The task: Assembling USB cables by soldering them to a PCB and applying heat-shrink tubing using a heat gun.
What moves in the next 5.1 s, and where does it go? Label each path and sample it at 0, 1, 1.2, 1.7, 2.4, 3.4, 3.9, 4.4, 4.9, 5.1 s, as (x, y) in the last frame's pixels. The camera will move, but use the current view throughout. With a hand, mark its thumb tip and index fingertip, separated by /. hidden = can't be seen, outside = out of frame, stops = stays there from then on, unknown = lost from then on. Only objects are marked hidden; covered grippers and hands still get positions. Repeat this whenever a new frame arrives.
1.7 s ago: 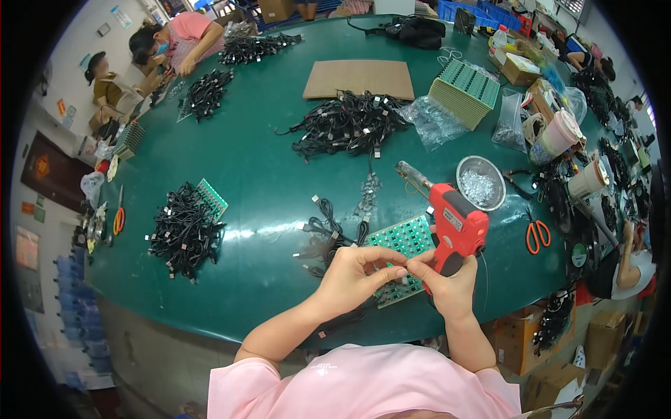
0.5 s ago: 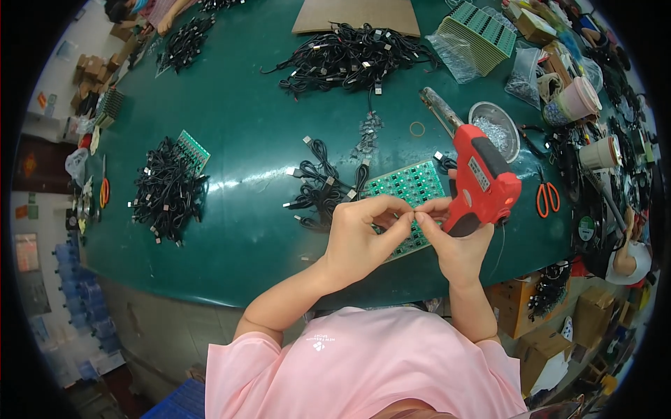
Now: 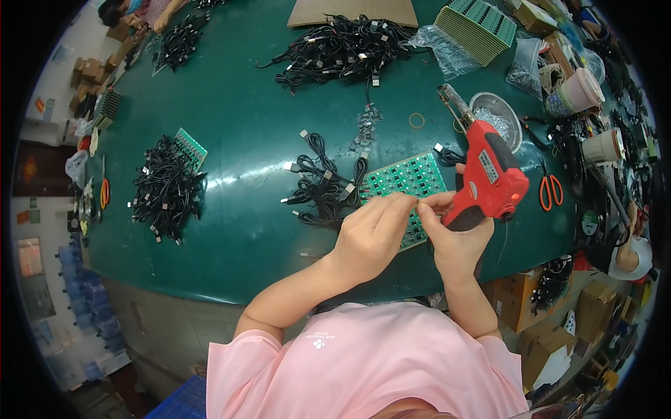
red soldering gun: (486, 164) (475, 169) (476, 167) (512, 227) (496, 273) (489, 286) (491, 288) (494, 287) (492, 295) (489, 298)
coiled black USB cable: hidden (335, 295) (343, 296) (318, 252) (324, 252) (335, 254) stops
left hand: (408, 209)/(409, 199) (411, 214)/(410, 208) (408, 211)/(407, 208) (386, 231)/(389, 225) (389, 235)/(390, 230) (401, 244)/(403, 239) (403, 243)/(403, 238) (403, 243)/(403, 238) (402, 244)/(404, 241) (404, 246)/(406, 243)
right hand: (423, 205)/(456, 167) (426, 206)/(430, 199) (425, 203)/(428, 198) (507, 256)/(499, 231) (500, 301)/(483, 279) (490, 315)/(472, 299) (489, 320)/(478, 297) (491, 318)/(480, 294) (488, 323)/(473, 302) (486, 324)/(472, 306)

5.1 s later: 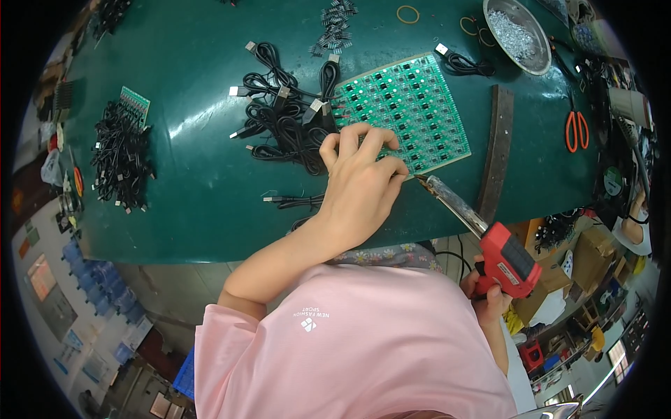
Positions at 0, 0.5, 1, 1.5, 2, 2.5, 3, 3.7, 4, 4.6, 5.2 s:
red soldering gun: (501, 251) (497, 250) (494, 250) (528, 237) (608, 137) (606, 177) (552, 125) (520, 125) (525, 131) (519, 135) (543, 168)
coiled black USB cable: (465, 64) (465, 64) (465, 64) (465, 64) (465, 64) (455, 62) (469, 196) hidden hidden hidden hidden
left hand: (397, 179)/(400, 176) (397, 178)/(398, 174) (396, 178)/(397, 177) (398, 177)/(396, 175) (434, 118)/(436, 101) (466, 18)/(458, 13) (469, 165)/(471, 151) (443, 182)/(441, 174) (445, 178)/(442, 170) (442, 186)/(436, 180) (379, 152)/(391, 147)
right hand: (495, 288)/(479, 254) (490, 285)/(476, 256) (486, 287)/(476, 259) (511, 277)/(509, 230) (591, 147)/(580, 136) (588, 195)/(582, 171) (493, 166)/(512, 129) (463, 173)/(472, 162) (465, 172)/(476, 161) (457, 179)/(468, 168) (495, 201)/(512, 173)

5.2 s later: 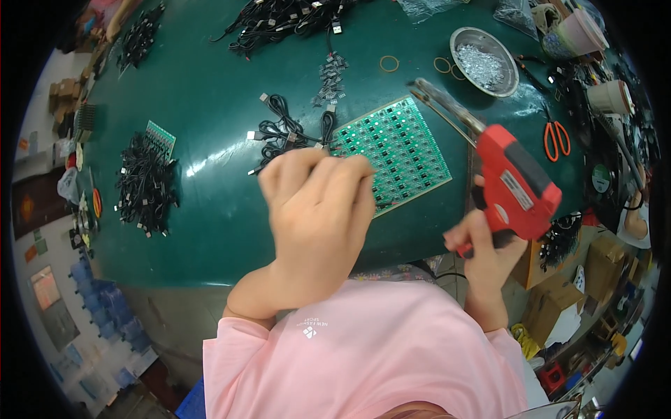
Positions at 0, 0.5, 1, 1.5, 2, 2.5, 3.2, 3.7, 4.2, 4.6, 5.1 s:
red soldering gun: (508, 173) (495, 234) (485, 232) (490, 239) (481, 240) (486, 242) (490, 248) (479, 253) (477, 251) (491, 251) (480, 252)
left hand: (359, 179)/(365, 172) (381, 193)/(379, 188) (382, 193)/(380, 189) (381, 192)/(379, 189) (383, 194)/(380, 189) (381, 194)/(379, 189) (374, 199)/(383, 188) (374, 209)/(387, 191) (374, 208)/(386, 192) (374, 208)/(386, 192) (380, 203)/(387, 192)
right hand: (468, 211)/(481, 184) (492, 272)/(480, 248) (477, 267)/(471, 252) (479, 277)/(478, 263) (473, 274)/(468, 254) (476, 278)/(473, 250) (477, 283)/(473, 258) (468, 287)/(463, 264) (466, 285)/(461, 267) (475, 287)/(474, 259) (464, 285)/(465, 262)

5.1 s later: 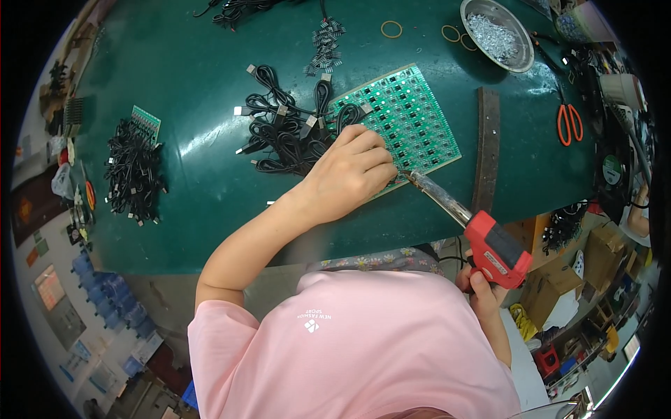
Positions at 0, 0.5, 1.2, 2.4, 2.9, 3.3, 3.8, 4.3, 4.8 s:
red soldering gun: (490, 240) (492, 238) (586, 115) (584, 124) (584, 126) (583, 135) (556, 152) (514, 226) (496, 218)
coiled black USB cable: (348, 115) (346, 118) (334, 163) stops
coiled black USB cable: hidden hidden hidden outside outside outside (321, 79) (327, 132) (320, 131)
left hand: (385, 182)/(393, 170) (388, 181)/(393, 171) (340, 151)/(373, 126) outside outside outside (366, 161)/(366, 155) (384, 168)/(383, 164) (383, 161)/(381, 158)
right hand: (471, 274)/(473, 249) (475, 272)/(475, 245) (553, 137)/(555, 133) (554, 143)/(554, 149) (554, 143)/(555, 143) (548, 156)/(555, 131) (514, 185)/(529, 152) (496, 265)/(489, 230) (482, 257)/(478, 231)

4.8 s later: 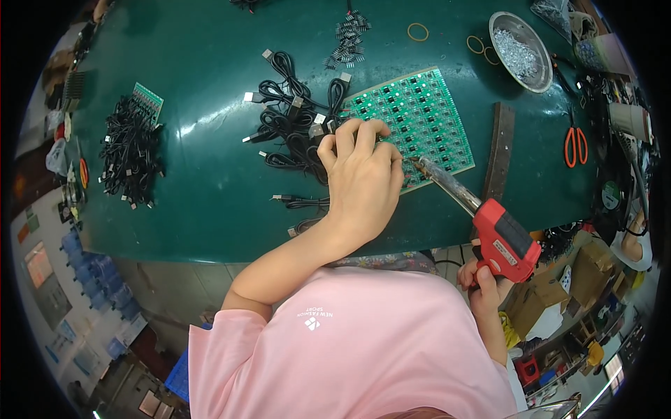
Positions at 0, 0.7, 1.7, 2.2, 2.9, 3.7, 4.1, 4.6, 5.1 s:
red soldering gun: (498, 230) (505, 231) (499, 240) (497, 238) (506, 241) (539, 206) stops
coiled black USB cable: (333, 126) (334, 125) (349, 122) (348, 123) (348, 122) (348, 135) stops
left hand: (394, 164)/(393, 160) (394, 164)/(393, 159) (396, 164)/(399, 162) (395, 162)/(399, 164) (394, 164)/(399, 165) (368, 51)/(373, 51) (342, 2)/(353, 2) (342, 14)/(350, 6) outside
right hand: (482, 267)/(479, 241) (487, 269)/(489, 235) (484, 276)/(481, 247) (480, 275)/(483, 254) (488, 278)/(490, 244) (514, 238)/(519, 205) stops

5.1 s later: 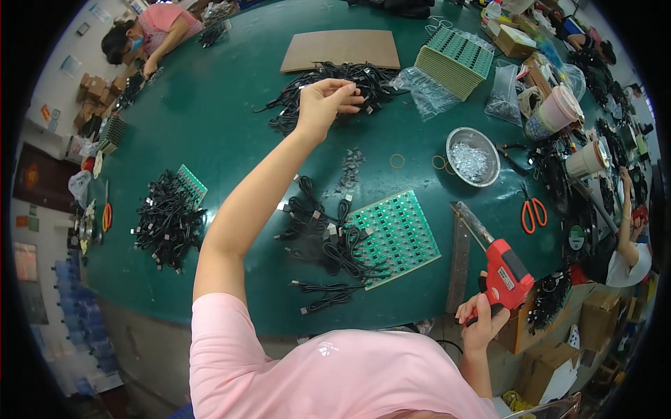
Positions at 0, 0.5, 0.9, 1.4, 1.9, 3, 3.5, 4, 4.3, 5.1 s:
red soldering gun: (503, 266) (506, 271) (477, 288) (466, 294) (463, 293) (472, 297) (462, 303) (461, 305) (469, 301) (481, 269)
coiled black USB cable: (351, 100) (317, 194) (315, 254) (321, 255) (322, 254) (316, 255) (313, 250) (312, 251) (312, 249) (332, 252)
left hand: (354, 87)/(356, 87) (343, 109)/(344, 111) (377, 250)/(377, 247) (379, 250)/(378, 248) (381, 250)/(379, 248) (373, 256)/(384, 249) (370, 264)/(384, 253) (370, 265)/(383, 255) (370, 263)/(382, 252) (380, 106)/(368, 96)
right hand: (482, 295)/(487, 273) (482, 299)/(486, 276) (464, 318)/(463, 294) (451, 328)/(456, 305) (454, 321)/(453, 307) (455, 329)/(461, 306) (448, 334)/(448, 317) (447, 336)/(449, 317) (456, 331)/(457, 308) (466, 299)/(469, 275)

